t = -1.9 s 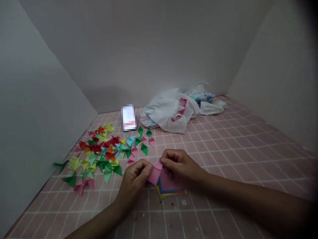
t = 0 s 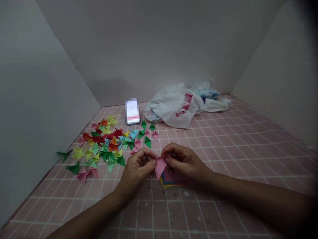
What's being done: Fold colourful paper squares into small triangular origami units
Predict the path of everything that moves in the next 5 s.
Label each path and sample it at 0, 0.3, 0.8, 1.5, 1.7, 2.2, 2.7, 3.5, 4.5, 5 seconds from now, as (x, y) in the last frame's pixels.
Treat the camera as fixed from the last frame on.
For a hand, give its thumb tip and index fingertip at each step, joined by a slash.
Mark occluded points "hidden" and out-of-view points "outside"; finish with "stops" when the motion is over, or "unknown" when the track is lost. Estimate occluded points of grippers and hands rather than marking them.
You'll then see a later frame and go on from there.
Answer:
pink origami paper piece: (160, 167) (161, 168) (158, 169) (159, 167) (160, 165) (160, 167) (160, 165) (162, 169) (160, 161) (160, 160)
left hand: (159, 161)/(156, 160) (156, 160)/(154, 160) (158, 157)/(154, 155) (157, 157)/(155, 153) (155, 158)/(154, 155) (159, 159)/(159, 162) (159, 159)/(157, 164) (161, 161)/(159, 168) (158, 157)/(156, 164) (159, 156)/(156, 163)
right hand: (164, 160)/(163, 158) (168, 162)/(164, 165) (167, 162)/(162, 166) (167, 161)/(166, 163) (166, 158)/(165, 156) (162, 159)/(164, 163) (161, 156)/(165, 161) (161, 161)/(167, 168) (160, 158)/(165, 163) (161, 160)/(165, 164)

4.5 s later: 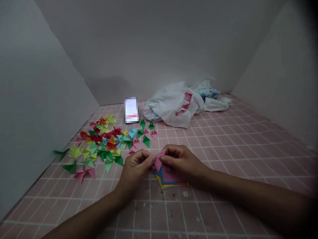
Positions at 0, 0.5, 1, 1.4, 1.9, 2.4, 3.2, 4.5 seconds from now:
left hand: (156, 156)/(155, 163) (158, 156)/(154, 162) (159, 156)/(156, 162) (159, 156)/(155, 160) (158, 156)/(154, 159) (159, 156)/(155, 160) (167, 171)/(163, 157) (156, 161)/(160, 158)
right hand: (158, 158)/(163, 162) (160, 160)/(163, 164) (160, 162)/(163, 165) (161, 161)/(164, 164) (159, 164)/(163, 163) (159, 165)/(163, 164) (166, 164)/(164, 167) (166, 167)/(162, 169)

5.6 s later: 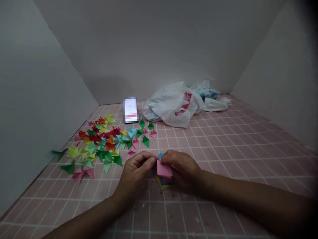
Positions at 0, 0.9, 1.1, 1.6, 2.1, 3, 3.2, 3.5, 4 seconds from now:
left hand: (156, 159)/(159, 160) (159, 162)/(156, 162) (159, 162)/(156, 164) (159, 162)/(156, 158) (158, 165)/(151, 162) (157, 160)/(153, 156) (159, 164)/(152, 159) (158, 164)/(157, 159) (159, 165)/(161, 166)

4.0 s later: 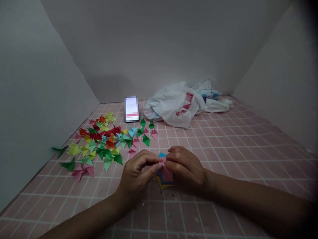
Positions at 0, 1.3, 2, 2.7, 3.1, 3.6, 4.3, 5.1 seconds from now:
pink origami paper piece: (166, 171) (168, 171) (166, 172) (166, 171) (164, 163) (166, 164) (166, 161) (165, 165)
left hand: (160, 164)/(162, 166) (161, 164)/(159, 169) (159, 163)/(157, 168) (160, 165)/(160, 169) (155, 159)/(155, 162) (159, 162)/(158, 161) (158, 162)/(160, 159) (158, 161)/(156, 157)
right hand: (168, 170)/(165, 171) (166, 168)/(163, 168) (167, 169)/(162, 167) (167, 171)/(163, 170) (170, 160)/(163, 158) (167, 160)/(165, 164) (159, 164)/(165, 165) (164, 160)/(162, 163)

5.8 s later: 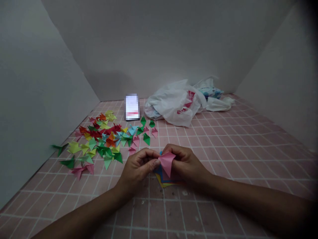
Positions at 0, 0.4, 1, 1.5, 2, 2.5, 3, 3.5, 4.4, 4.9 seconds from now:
pink origami paper piece: (166, 163) (167, 163) (168, 166) (168, 165) (168, 167) (166, 170) (169, 171) (169, 168) (165, 164) (164, 156)
left hand: (161, 160)/(159, 158) (161, 161)/(159, 162) (163, 162)/(159, 162) (160, 158)/(164, 164) (165, 165)/(162, 160) (165, 166)/(163, 164) (167, 168)/(163, 165) (166, 167)/(160, 164) (162, 159)/(158, 164) (160, 158)/(157, 159)
right hand: (163, 163)/(166, 163) (162, 162)/(161, 158) (165, 161)/(162, 162) (167, 161)/(165, 162) (165, 164)/(166, 167) (168, 166)/(166, 171) (167, 166)/(166, 171) (168, 165)/(167, 166) (167, 158)/(165, 161) (166, 154)/(163, 146)

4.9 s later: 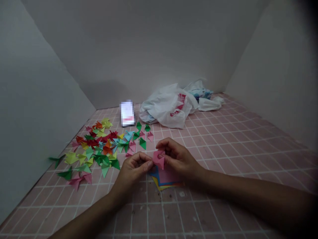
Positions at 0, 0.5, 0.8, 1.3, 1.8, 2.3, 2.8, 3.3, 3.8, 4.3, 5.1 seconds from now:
pink origami paper piece: (159, 159) (156, 156) (154, 156) (153, 158) (152, 160) (154, 163) (156, 165) (156, 164) (155, 163) (155, 167) (155, 172)
left hand: (154, 162)/(152, 163) (154, 160)/(151, 162) (154, 161)/(151, 162) (156, 164)/(150, 166) (153, 161)/(150, 160) (153, 164)/(153, 164) (152, 164)/(153, 165) (152, 165)/(153, 166) (152, 165)/(153, 165) (151, 165)/(152, 169) (156, 168)/(152, 171)
right hand: (160, 157)/(157, 150) (160, 156)/(159, 150) (158, 159)/(159, 153) (158, 159)/(158, 158) (158, 160)/(158, 163) (158, 159)/(156, 165) (159, 159)/(156, 164) (159, 160)/(158, 165) (159, 162)/(158, 165) (159, 166)/(159, 168) (157, 170)/(159, 173)

